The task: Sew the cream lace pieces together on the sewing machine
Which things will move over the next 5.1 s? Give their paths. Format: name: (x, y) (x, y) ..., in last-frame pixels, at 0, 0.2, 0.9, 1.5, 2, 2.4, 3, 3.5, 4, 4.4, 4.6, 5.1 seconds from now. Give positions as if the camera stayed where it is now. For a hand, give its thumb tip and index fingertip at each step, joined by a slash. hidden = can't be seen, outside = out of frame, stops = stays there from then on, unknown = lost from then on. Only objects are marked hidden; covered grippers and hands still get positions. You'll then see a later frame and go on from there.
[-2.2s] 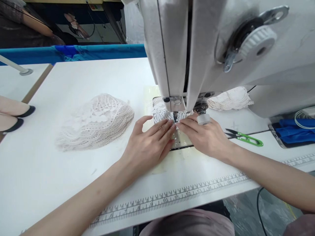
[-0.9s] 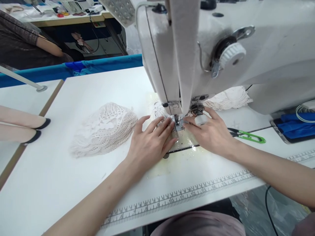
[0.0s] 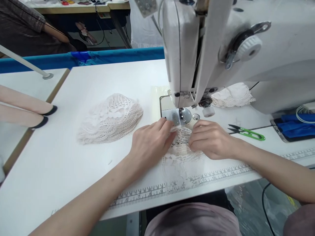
cream lace piece: (181, 147) (183, 152) (187, 154) (191, 160) (206, 160) (201, 146) (195, 136) (192, 131) (188, 127) (190, 125) (190, 122) (189, 118)
left hand: (175, 131)/(170, 128) (174, 130)/(174, 132) (176, 134)/(178, 139) (178, 136)/(183, 136) (184, 141)/(183, 143) (182, 140)/(188, 136) (183, 137)/(187, 127) (183, 135)/(186, 124) (184, 134)/(186, 123) (183, 133)/(187, 122) (182, 133)/(187, 125) (181, 119)/(183, 125)
right hand: (196, 139)/(195, 152) (196, 137)/(191, 141) (192, 136)/(184, 133) (194, 146)/(191, 147) (190, 134)/(189, 138) (190, 121)/(191, 121) (189, 125)/(190, 120) (189, 123)/(189, 117) (190, 123)/(188, 114) (192, 123)/(189, 118) (187, 135)/(188, 125) (188, 126)/(186, 120)

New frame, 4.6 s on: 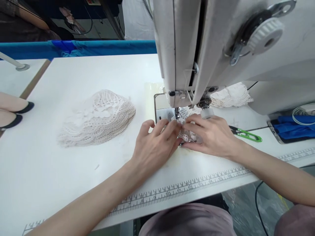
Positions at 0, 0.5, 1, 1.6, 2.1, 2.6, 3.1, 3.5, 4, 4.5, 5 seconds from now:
cream lace piece: (187, 123) (186, 118) (186, 118) (185, 117) (186, 115) (185, 114) (184, 114) (185, 113) (184, 115) (188, 128) (174, 125)
left hand: (178, 135)/(183, 126) (177, 120)/(179, 126) (177, 139)/(187, 131) (178, 134)/(182, 125) (178, 134)/(180, 127) (178, 132)/(179, 126) (177, 129)/(178, 121) (177, 129)/(178, 121) (177, 129)/(179, 122) (174, 132)/(175, 125) (175, 130)/(175, 115)
right hand: (183, 137)/(184, 126) (185, 127)/(183, 121) (191, 130)/(183, 131) (190, 125)/(184, 127) (184, 132)/(181, 125) (184, 133)/(181, 125) (184, 129)/(181, 122) (184, 128)/(181, 121) (186, 125)/(184, 121) (199, 116)/(191, 116) (195, 130)/(181, 127)

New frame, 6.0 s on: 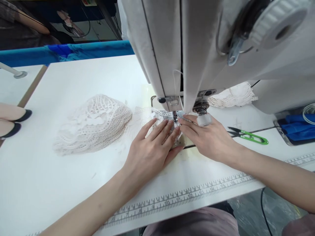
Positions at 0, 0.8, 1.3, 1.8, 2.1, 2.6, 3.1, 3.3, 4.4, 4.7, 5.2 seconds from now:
cream lace piece: (160, 119) (163, 122) (176, 127) (168, 124) (165, 121) (164, 119) (162, 118) (160, 117) (157, 115) (159, 114) (155, 110)
left hand: (181, 144)/(179, 130) (171, 142)/(177, 138) (178, 125)/(176, 122) (173, 143)/(181, 133) (174, 143)/(180, 132) (173, 139)/(181, 129) (171, 140)/(181, 132) (171, 137)/(179, 128) (177, 143)/(177, 129) (176, 138)/(176, 125) (161, 125)/(164, 119)
right hand: (194, 130)/(181, 129) (185, 130)/(179, 130) (181, 123)/(181, 123) (184, 145)/(180, 138) (183, 145)/(180, 137) (183, 142)/(178, 135) (184, 140)/(178, 134) (184, 137)/(178, 133) (191, 127)/(180, 124) (193, 126)/(181, 123) (194, 127)/(182, 124)

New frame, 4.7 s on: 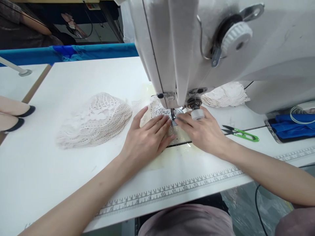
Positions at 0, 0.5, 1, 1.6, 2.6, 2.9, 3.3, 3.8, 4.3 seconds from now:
cream lace piece: (157, 110) (154, 106) (160, 135) (161, 139) (133, 171) (125, 199) (77, 113) (102, 114) (95, 116)
left hand: (173, 135)/(173, 122) (159, 122)/(162, 117) (155, 147)/(155, 139) (151, 155)/(155, 150) (134, 220)/(136, 201) outside (48, 98)/(64, 110) (65, 104)/(69, 96) (137, 155)/(142, 147)
right hand: (189, 123)/(178, 121) (190, 124)/(178, 121) (173, 134)/(151, 127) (174, 156)/(162, 141) (169, 174)/(151, 172) (142, 196)/(133, 197) (76, 102)/(95, 113) (121, 99)/(121, 99) (210, 118)/(202, 118)

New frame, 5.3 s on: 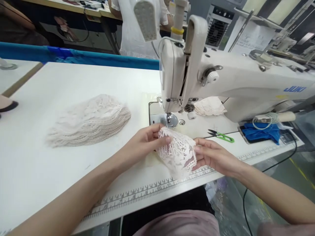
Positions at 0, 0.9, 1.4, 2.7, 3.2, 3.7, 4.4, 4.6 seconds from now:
cream lace piece: (177, 152) (163, 154) (164, 157) (174, 146) (174, 140) (174, 138) (167, 130) (167, 129)
left hand: (172, 138)/(172, 138) (166, 135)/(159, 143) (166, 140)/(168, 136) (170, 140)/(173, 131) (171, 138)/(172, 126) (171, 137)/(173, 127) (167, 152)/(167, 145) (161, 150)/(163, 150)
right hand: (194, 149)/(193, 153) (176, 138)/(173, 133) (179, 143)/(173, 147) (177, 130)/(175, 126) (176, 127)/(174, 122) (176, 127)/(173, 121) (179, 142)/(177, 136) (181, 137)/(179, 139)

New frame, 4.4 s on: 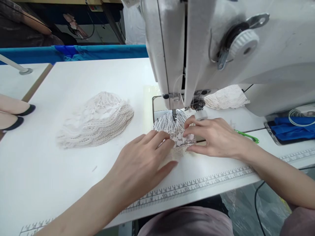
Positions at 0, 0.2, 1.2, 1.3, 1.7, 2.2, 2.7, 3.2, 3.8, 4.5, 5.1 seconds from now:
cream lace piece: (172, 130) (172, 128) (177, 118) (177, 119) (174, 131) (173, 127) (173, 124) (172, 123) (171, 120) (168, 112) (167, 111)
left hand: (173, 155)/(173, 147) (165, 154)/(169, 152) (175, 122)/(169, 129) unknown
right hand: (187, 144)/(184, 136) (189, 138)/(187, 139) (190, 115)/(185, 118) (190, 119)/(184, 122) (187, 136)/(183, 139) (188, 133)/(184, 137) (188, 128)/(183, 132) (187, 128)/(182, 132) (188, 130)/(184, 134) (190, 126)/(180, 125) (191, 126)/(181, 124)

